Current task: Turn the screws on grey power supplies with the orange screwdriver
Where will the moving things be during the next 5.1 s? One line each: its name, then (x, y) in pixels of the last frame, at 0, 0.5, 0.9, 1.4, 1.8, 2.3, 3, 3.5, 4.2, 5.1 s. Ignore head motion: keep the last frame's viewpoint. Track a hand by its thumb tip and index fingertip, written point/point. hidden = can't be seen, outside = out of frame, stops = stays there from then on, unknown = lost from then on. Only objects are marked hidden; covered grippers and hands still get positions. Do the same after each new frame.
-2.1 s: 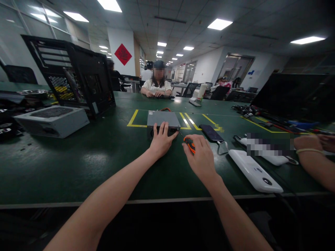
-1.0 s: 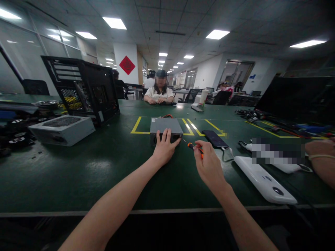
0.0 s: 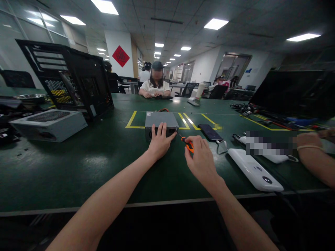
orange and black screwdriver: (185, 142) (186, 142) (186, 143) (186, 144) (188, 145) (196, 146) (188, 157) (184, 163) stops
left hand: (170, 140)/(177, 132) (169, 140)/(177, 131) (170, 140)/(177, 132) (170, 140)/(176, 132) (170, 140)/(176, 132) (168, 144)/(173, 141) (166, 138)/(170, 135) (169, 134)/(170, 131) (170, 135)/(172, 132) (170, 135)/(174, 131)
right hand: (187, 147)/(185, 141) (187, 147)/(184, 142) (186, 147)/(184, 142) (186, 148)/(186, 140) (190, 147)/(190, 143) (197, 148)/(199, 146) (191, 163)/(190, 161) (185, 172)/(184, 170) (187, 172)/(187, 169) (188, 172)/(187, 169)

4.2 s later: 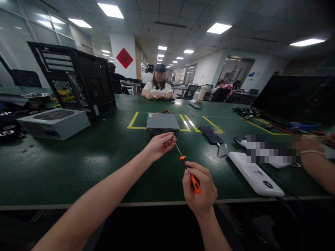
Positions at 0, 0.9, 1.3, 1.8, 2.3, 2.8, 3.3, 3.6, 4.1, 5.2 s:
orange and black screwdriver: (186, 165) (186, 164) (187, 164) (186, 166) (190, 153) (186, 152) (184, 157) (183, 156) (184, 153) (188, 146)
left hand: (171, 136)/(173, 134) (171, 136)/(175, 133) (171, 136)/(174, 135) (171, 138)/(174, 139) (169, 139)/(172, 138) (171, 137)/(177, 140) (169, 136)/(171, 140) (170, 137)/(170, 142) (167, 132)/(171, 139) (167, 135)/(171, 140)
right hand: (186, 173)/(186, 170) (188, 173)/(186, 170) (188, 173)/(188, 170) (187, 171)/(185, 169) (191, 160)/(189, 157) (189, 158)/(186, 156) (186, 164)/(182, 159) (186, 160)/(182, 154) (186, 156)/(184, 152) (191, 150)/(186, 145)

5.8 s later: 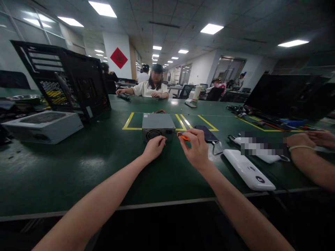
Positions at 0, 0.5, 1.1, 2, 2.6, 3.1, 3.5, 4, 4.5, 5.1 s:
orange and black screwdriver: (183, 137) (184, 138) (184, 139) (182, 139) (182, 140) (183, 141) (183, 142) (183, 147) (184, 143) (183, 140)
left hand: (165, 141)/(168, 141) (163, 137)/(167, 132) (163, 140)/(168, 135) (163, 143)/(170, 136) (163, 142)/(172, 134) stops
right hand: (182, 138)/(182, 133) (183, 142)/(184, 138) (184, 143)/(184, 138) (182, 144)/(182, 140) (182, 146)/(180, 143) (182, 145)/(184, 139) (182, 145)/(185, 142) (179, 147)/(180, 152) (184, 143)/(185, 144) (184, 143)/(185, 140)

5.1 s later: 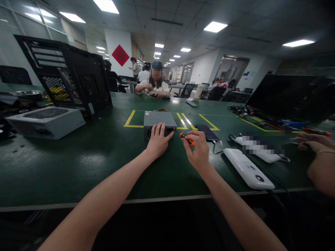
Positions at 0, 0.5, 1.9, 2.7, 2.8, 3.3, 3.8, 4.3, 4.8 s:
orange and black screwdriver: (185, 137) (185, 137) (186, 140) (183, 147) (182, 148) (181, 149) (185, 147) (185, 160) (187, 152)
left hand: (167, 140)/(175, 131) (167, 139)/(175, 131) (167, 139)/(175, 131) (165, 145)/(172, 138) (165, 145)/(172, 138) (166, 143)/(172, 138) (165, 143)/(169, 141) (167, 149)/(172, 144) (167, 144)/(176, 136)
right hand: (185, 141)/(186, 138) (186, 140)/(186, 137) (187, 142)/(187, 138) (187, 135)/(191, 134) (185, 136)/(189, 135) (183, 137)/(187, 136) (190, 134)/(193, 133) (186, 161)/(189, 159) (188, 160)/(188, 155)

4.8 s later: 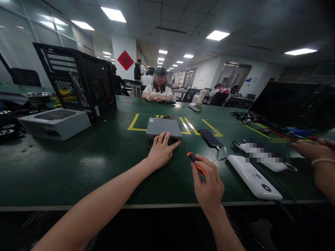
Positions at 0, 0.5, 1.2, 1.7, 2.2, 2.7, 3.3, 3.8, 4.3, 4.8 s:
orange and black screwdriver: (192, 158) (191, 156) (191, 158) (192, 161) (196, 160) (197, 161) (198, 162) (194, 161) (192, 160) (196, 161)
right hand: (193, 165)/(193, 161) (192, 162)/(190, 157) (192, 166)/(191, 159) (194, 168)/(193, 163) (197, 170)/(198, 165) (197, 170)/(199, 166) (198, 171)/(199, 166) (195, 168)/(196, 163) (192, 168)/(193, 163) (197, 169)/(198, 165)

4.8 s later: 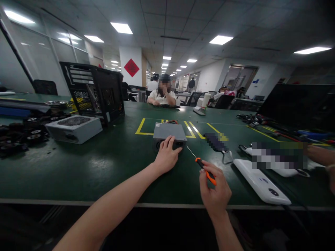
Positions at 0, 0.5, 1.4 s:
orange and black screwdriver: (201, 164) (206, 156) (188, 129)
right hand: (202, 172)/(203, 168) (207, 164)/(208, 158) (183, 126)/(183, 127)

